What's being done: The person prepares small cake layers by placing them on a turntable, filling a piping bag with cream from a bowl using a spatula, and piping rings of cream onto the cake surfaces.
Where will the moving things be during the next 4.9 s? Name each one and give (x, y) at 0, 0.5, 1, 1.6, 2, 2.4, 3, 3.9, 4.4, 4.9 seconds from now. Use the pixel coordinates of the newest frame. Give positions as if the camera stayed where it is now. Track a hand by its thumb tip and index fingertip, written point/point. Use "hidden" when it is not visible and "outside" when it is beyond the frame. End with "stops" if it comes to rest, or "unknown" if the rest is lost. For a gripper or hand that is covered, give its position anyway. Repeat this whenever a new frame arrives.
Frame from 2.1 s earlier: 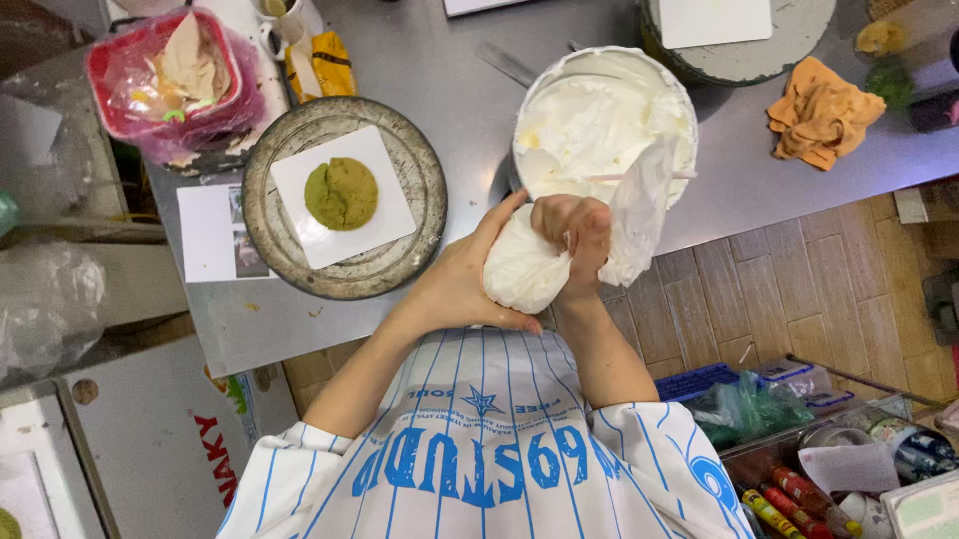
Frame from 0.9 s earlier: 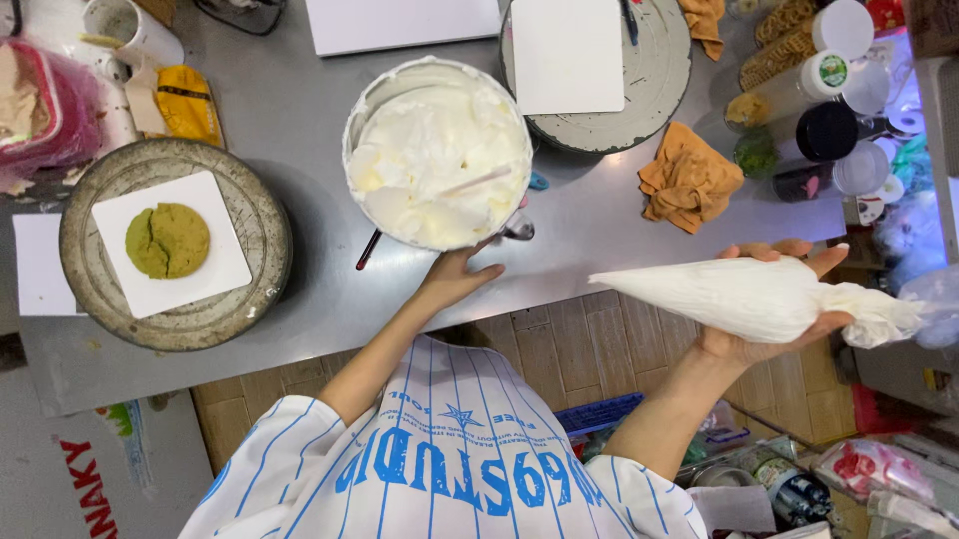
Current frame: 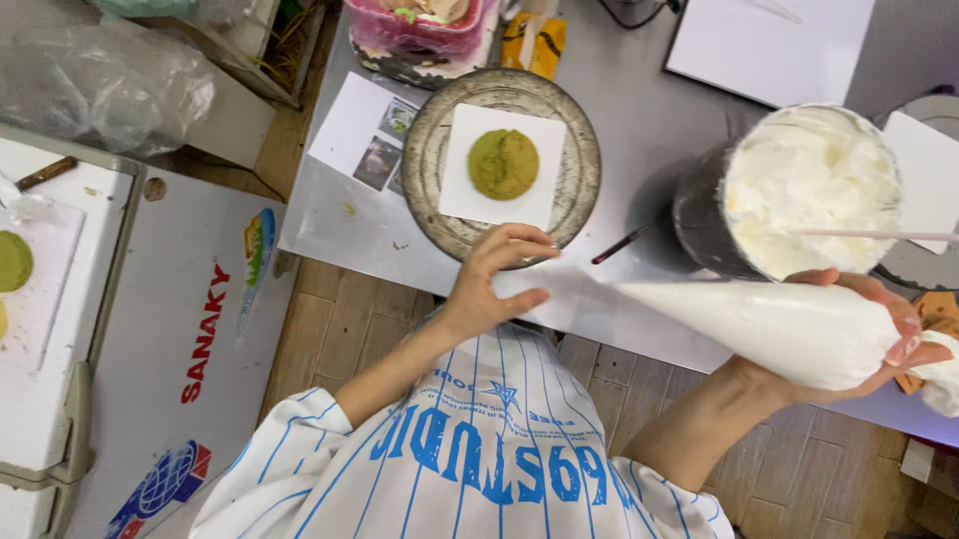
white piping bag: (794, 329) (551, 133) (538, 112) (582, 148) (668, 61) (594, 101) (558, 118) (646, 113) (607, 126) (583, 133)
left hand: (543, 298)/(549, 263) (372, 255)/(373, 234) (360, 258)/(361, 239) (381, 251)/(381, 232) (390, 247)/(389, 226) (398, 250)/(395, 227) (404, 262)/(400, 236) (408, 271)/(403, 241) (419, 265)/(417, 230) (416, 273)/(412, 240)
right hand: (941, 357)/(886, 358) (613, 99)/(590, 123) (602, 61)/(592, 99) (658, 109)/(644, 132) (778, 76)/(736, 22) (674, 94)/(666, 67) (615, 81)/(601, 109) (738, 94)/(704, 99) (695, 130)/(700, 91) (628, 89)/(622, 113)

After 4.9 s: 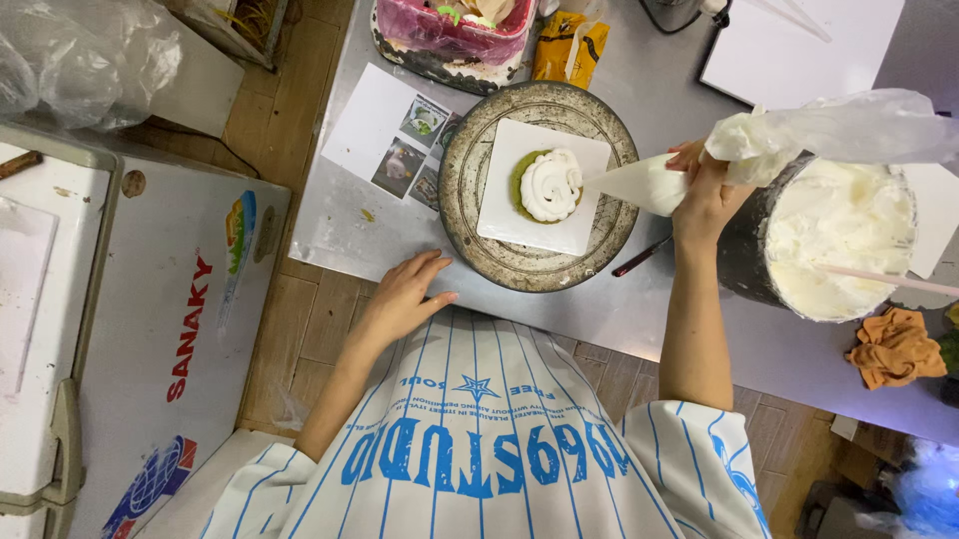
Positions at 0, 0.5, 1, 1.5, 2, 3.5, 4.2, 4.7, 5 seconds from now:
white piping bag: (662, 181) (616, 142) (756, 200) (675, 273) (722, 281) stops
orange cloth: (895, 347) (895, 347) (895, 347) (895, 347) (923, 337) (773, 329) (843, 430) (790, 392) (825, 383)
left hand: (454, 297)/(446, 259) (451, 298)/(442, 259) (453, 297)/(443, 257) (602, 374)/(612, 331) (734, 397)/(721, 353) (755, 320)/(774, 299) (898, 396)/(882, 353) (817, 389)/(803, 380) (854, 405)/(850, 377)
right hand: (715, 140)/(701, 160) (656, 90)/(648, 86) (827, 223)/(834, 189) (655, 264)/(667, 262) (907, 371)/(944, 362) (812, 367)/(834, 358) (942, 489)/(893, 414) (870, 428)/(863, 399) (819, 407)/(832, 391)

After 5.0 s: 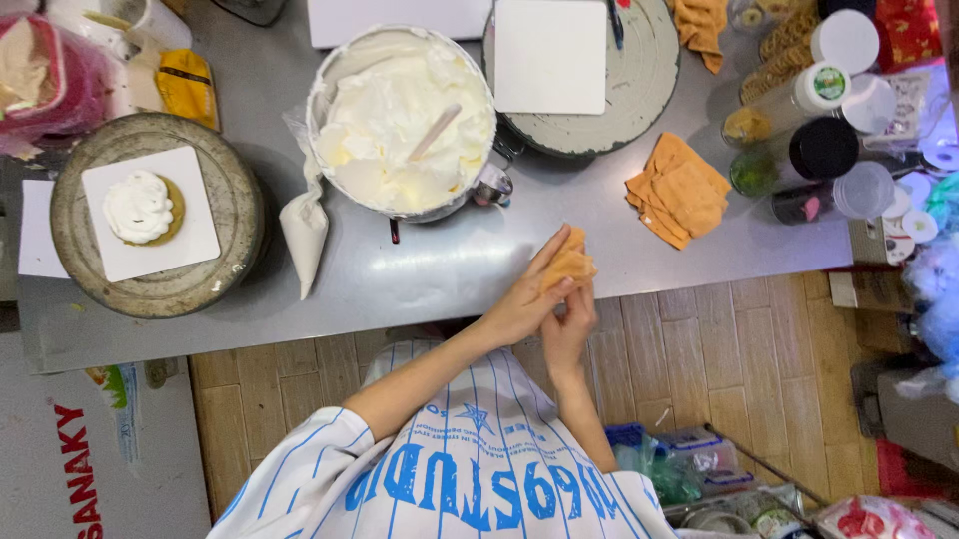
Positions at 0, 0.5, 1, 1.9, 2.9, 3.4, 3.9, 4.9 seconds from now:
orange cloth: (568, 260) (537, 240) (597, 272) (568, 261) (482, 316) (477, 333) (516, 278) (386, 309)
left hand: (556, 269)/(563, 243) (539, 265)/(556, 251) (592, 278)/(607, 229) (502, 262)/(572, 260) (509, 265)/(517, 245) (500, 267)/(519, 248) (508, 273)/(526, 271) (376, 303)/(399, 281)
right hand: (555, 287)/(562, 266) (543, 285)/(543, 253) (601, 286)/(585, 251) (604, 265)/(572, 242) (496, 305)/(496, 258) (471, 319)/(513, 263) (513, 268)/(528, 240) (396, 314)/(380, 313)

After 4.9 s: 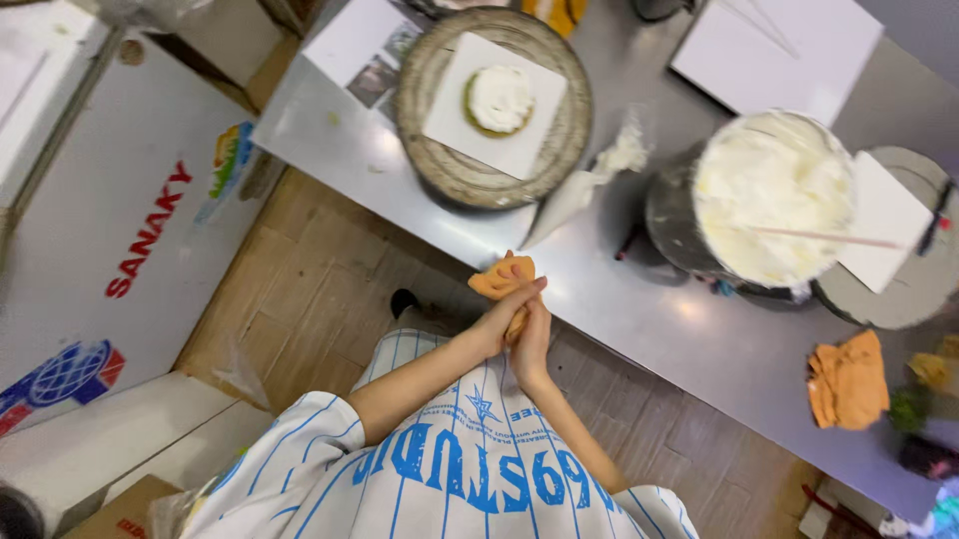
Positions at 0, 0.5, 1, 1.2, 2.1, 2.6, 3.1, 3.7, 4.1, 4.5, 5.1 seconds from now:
white piping bag: (574, 195) (574, 195) (574, 195) (574, 195) (574, 195) (574, 195) (574, 195) (574, 195) (574, 195) (537, 199) (462, 54)
orange cloth: (505, 280) (557, 266) hidden hidden hidden (509, 250) stops
brown-topped cake layer: hidden outside outside outside outside outside (238, 87) (466, 138) (457, 128) (447, 133) (447, 133)
left hand: (532, 277)/(536, 268) (346, 220)/(352, 187) (207, 166)/(216, 149) (75, 159)/(77, 156) outside outside (202, 85)/(245, 45) (440, 176)/(487, 112) (439, 198)/(474, 130) (342, 98)/(342, 40) (315, 103)/(311, 53)
right hand: (539, 298)/(518, 284) (537, 234)/(562, 233) (316, 92)/(312, 63) (205, 77)/(195, 50) (79, 104)/(74, 84) (78, 126)/(72, 104) (295, 192)/(301, 174) (454, 270)/(463, 256) (525, 238)/(558, 238) (526, 218)/(560, 204) (542, 80)/(519, 80)

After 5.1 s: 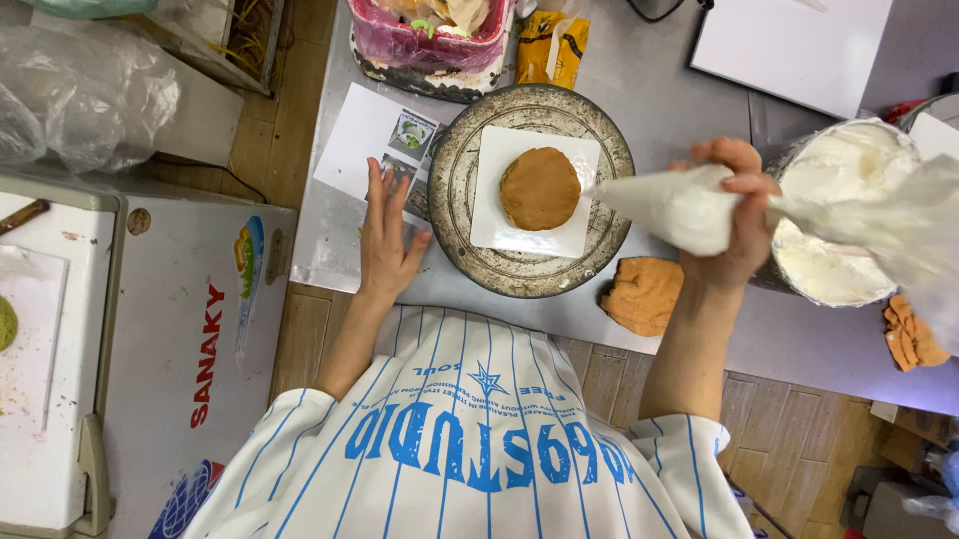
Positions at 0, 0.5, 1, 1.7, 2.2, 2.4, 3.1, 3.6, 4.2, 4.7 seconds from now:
white piping bag: (689, 208) (632, 166) (588, 198) (617, 187) (747, 151) (652, 179) (572, 175) (608, 180) (720, 164) (491, 227)
left hand: (430, 229)/(402, 174) (384, 225)/(364, 180) (385, 226)/(371, 185) (390, 226)/(378, 192) (405, 219)/(391, 187) (408, 219)/(394, 189) (401, 226)/(388, 201) (411, 227)/(398, 199) (402, 237)/(388, 208) (190, 361)/(143, 364)
right hand: (764, 194)/(725, 191) (714, 116)/(683, 155) (650, 143)/(630, 178) (692, 128)/(674, 158) (825, 155)/(867, 95) (727, 155)/(681, 168) (639, 147)/(600, 170) (682, 151)/(639, 173) (808, 183)/(771, 168) (567, 176)/(529, 197)

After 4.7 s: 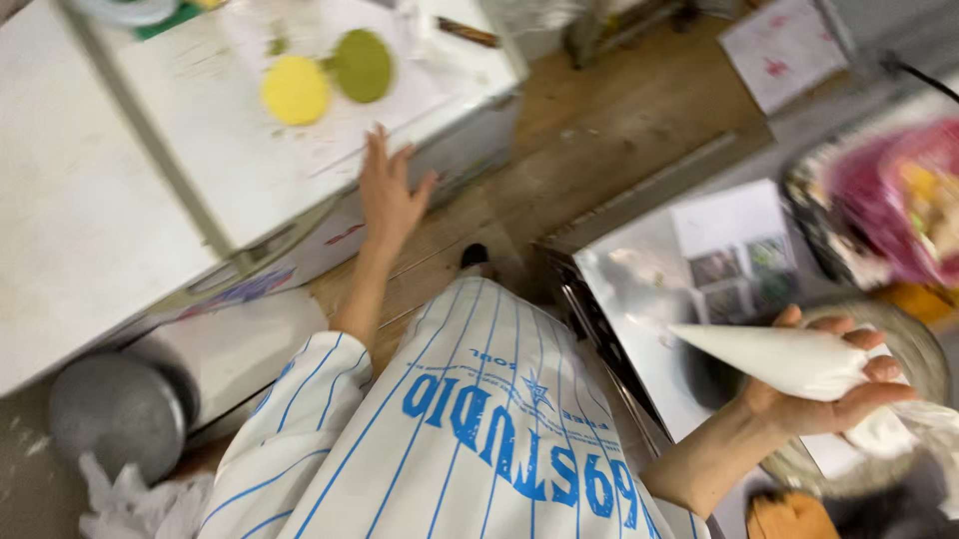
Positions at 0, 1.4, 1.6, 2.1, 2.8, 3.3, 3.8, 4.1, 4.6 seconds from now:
white piping bag: (802, 362) (753, 374) (780, 415) outside outside outside outside outside outside
yellow cake layer: (295, 90) (286, 85) (407, 113) (754, 366) (806, 400) (807, 406) (779, 384) (775, 385) (781, 376)
left hand: (432, 177)/(407, 145) (295, 81)/(267, 64) (403, 117)/(393, 80) (771, 381)/(800, 341) (806, 452)/(881, 454) (773, 441)/(866, 449) (774, 408)/(825, 444) (753, 409)/(826, 449) (705, 397)/(815, 418)
right hand: (912, 400)/(874, 384) (827, 406)/(816, 379) (830, 467)/(864, 418) outside outside outside outside outside outside

